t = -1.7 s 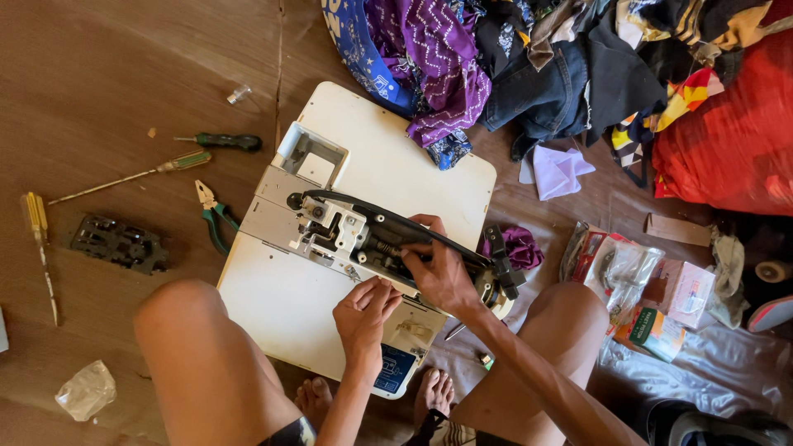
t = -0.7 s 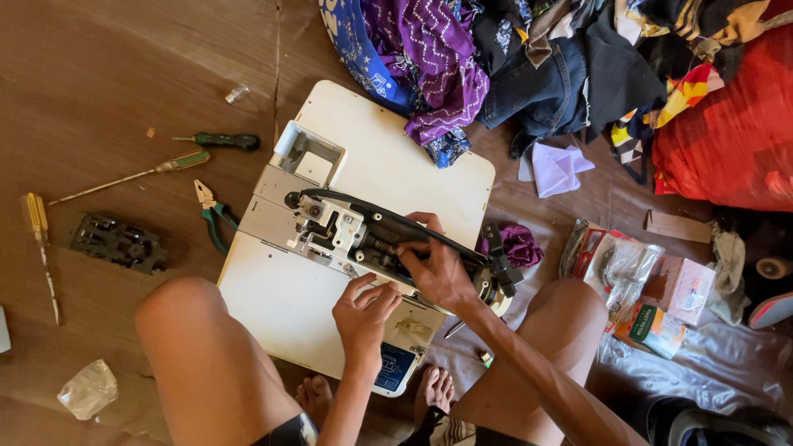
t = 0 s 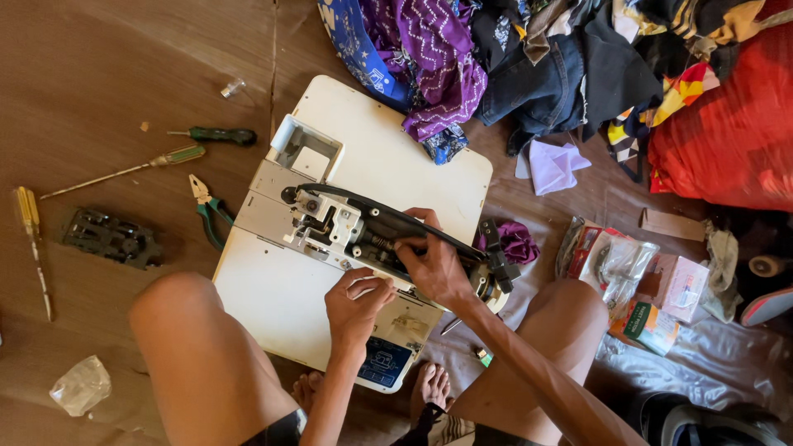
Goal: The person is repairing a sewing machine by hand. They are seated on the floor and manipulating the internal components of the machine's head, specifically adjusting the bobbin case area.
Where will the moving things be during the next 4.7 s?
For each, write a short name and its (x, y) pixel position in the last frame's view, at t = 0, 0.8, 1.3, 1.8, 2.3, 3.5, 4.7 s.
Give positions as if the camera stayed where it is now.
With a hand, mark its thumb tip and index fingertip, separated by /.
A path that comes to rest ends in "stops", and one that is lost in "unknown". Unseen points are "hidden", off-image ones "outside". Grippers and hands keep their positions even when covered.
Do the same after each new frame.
left hand: (392, 281)/(376, 272) (378, 272)/(384, 273) (381, 273)/(383, 273) stops

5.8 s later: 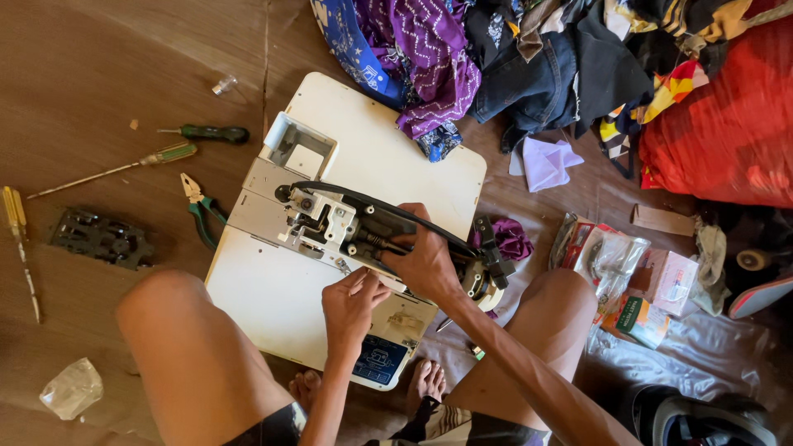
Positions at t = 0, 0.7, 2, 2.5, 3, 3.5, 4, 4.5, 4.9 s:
left hand: (379, 273)/(379, 266) (377, 274)/(378, 267) (372, 273)/(378, 271) (373, 271)/(381, 272) (374, 273)/(378, 272) (376, 268)/(380, 270) (382, 273)/(374, 265) (379, 268)/(376, 266) (370, 281)/(371, 280)

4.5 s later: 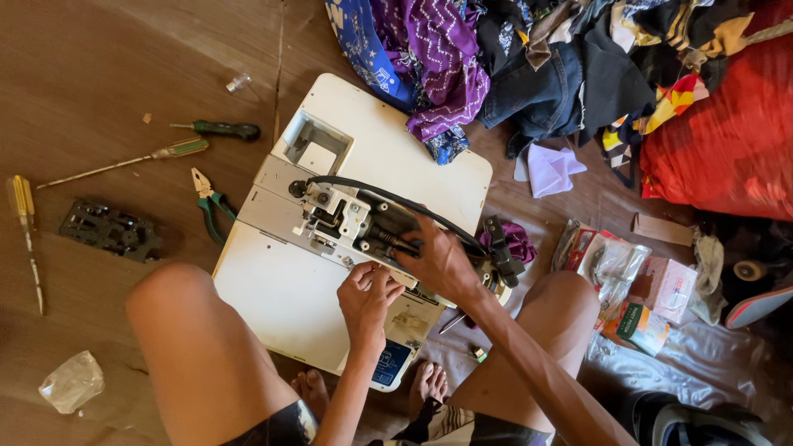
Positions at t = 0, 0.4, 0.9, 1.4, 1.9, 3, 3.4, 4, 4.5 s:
small cream plastic lever: (387, 276) (392, 288) (388, 286) (390, 285) (383, 282) (363, 268) stops
left hand: (390, 265)/(387, 263) (382, 278)/(382, 277) (381, 283)/(381, 270) (388, 288)/(380, 272) (393, 285)/(383, 271) (382, 272)/(385, 271) stops
right hand: (395, 260)/(408, 212) (397, 252)/(412, 216) (398, 253)/(413, 216) (396, 252)/(407, 201) (391, 247)/(411, 202) (407, 256)/(408, 268) (412, 247)/(394, 248) (414, 253)/(394, 254) (412, 263)/(398, 263)

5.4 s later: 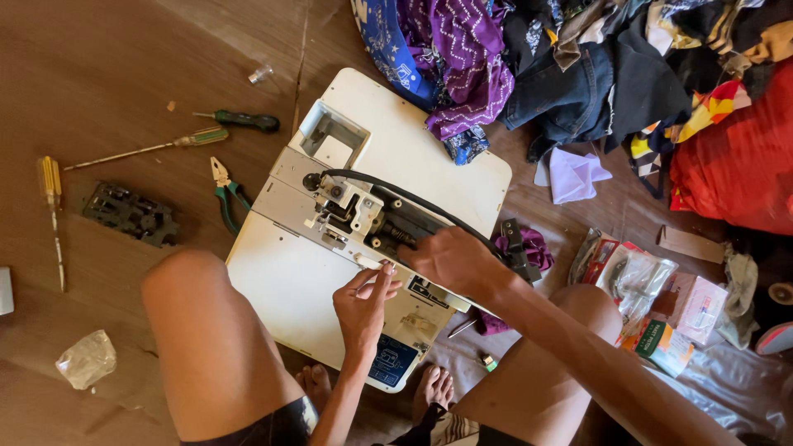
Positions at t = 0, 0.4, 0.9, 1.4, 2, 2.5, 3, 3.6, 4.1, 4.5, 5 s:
small cream plastic lever: (370, 264) (370, 263) (370, 264) (371, 264) (373, 262) (377, 260) (373, 284) (393, 271) (365, 286) (380, 271) (370, 263)
small dark metal linkage: hidden hidden hidden (405, 249) (417, 263) (428, 262) (422, 266) (414, 276) (421, 265) (415, 257) (415, 259)
left hand: (393, 271)/(393, 269) (393, 270)/(392, 267) (392, 270)/(391, 266) (391, 270)/(392, 267) (393, 268)/(396, 265) (393, 265)/(389, 259) (381, 297)/(375, 273) (400, 278)/(402, 253) (376, 279)/(392, 270) (379, 272)/(383, 270) (386, 269)/(372, 260)
right hand: (428, 262)/(405, 258) (420, 258)/(397, 255) (417, 261)/(402, 260) (392, 250)/(403, 256) (413, 253)/(408, 248) (422, 254)/(415, 247) (421, 260)/(422, 267) (416, 273)/(407, 274) (417, 268)/(409, 256) (407, 255)/(404, 245) (402, 259)/(400, 251)

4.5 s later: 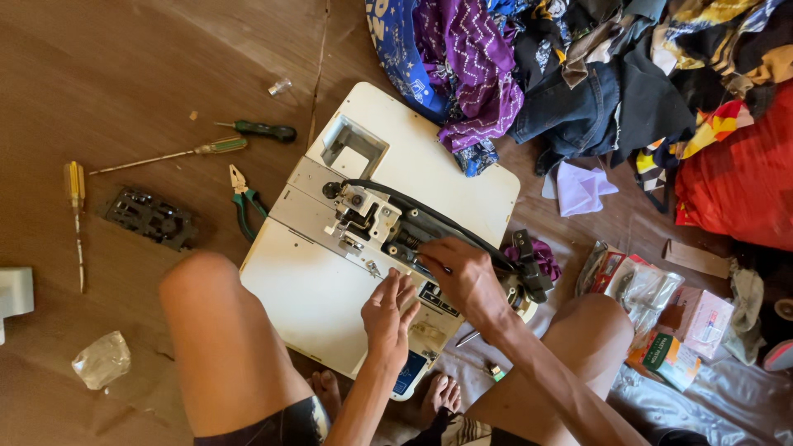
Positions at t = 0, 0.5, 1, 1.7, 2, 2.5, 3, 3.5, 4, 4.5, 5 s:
small dark metal linkage: (431, 261) (430, 263) (422, 260) (426, 257) (426, 255) (431, 261) (420, 263) (414, 257) stops
right hand: (423, 259)/(420, 249) (418, 263)/(417, 256) (412, 257)/(409, 257) (414, 256)/(408, 251) (412, 256)/(414, 250) (421, 260)/(416, 251) (444, 235)/(416, 239) (418, 259)/(442, 273) (420, 254)/(411, 256) (411, 258)/(410, 254) (421, 252)/(416, 256)

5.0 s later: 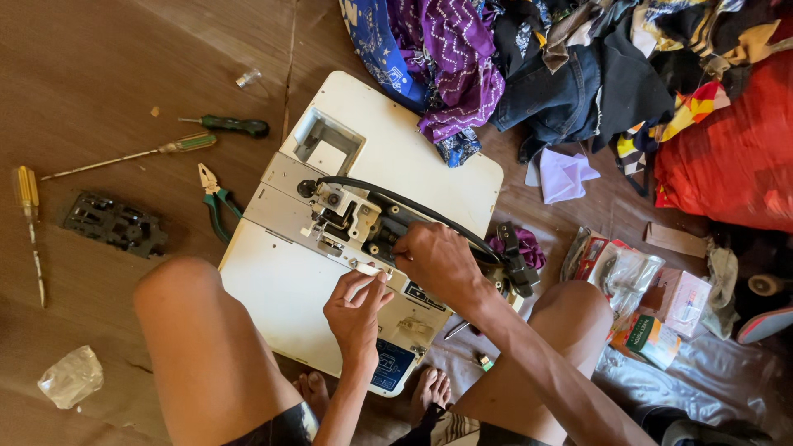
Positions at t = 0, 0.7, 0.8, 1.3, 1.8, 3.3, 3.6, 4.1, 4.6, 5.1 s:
small dark metal linkage: (395, 254) hidden hidden hidden hidden (413, 246) (415, 248) (414, 249) (424, 246) (425, 244)
right hand: (405, 253)/(400, 257) (411, 255)/(418, 260) (413, 249)/(412, 257) (400, 247)/(409, 249) (402, 246)/(401, 251) (422, 251)/(409, 221) (416, 260)/(412, 215) (413, 259)/(407, 214) (419, 262)/(409, 215) (420, 256)/(412, 215)

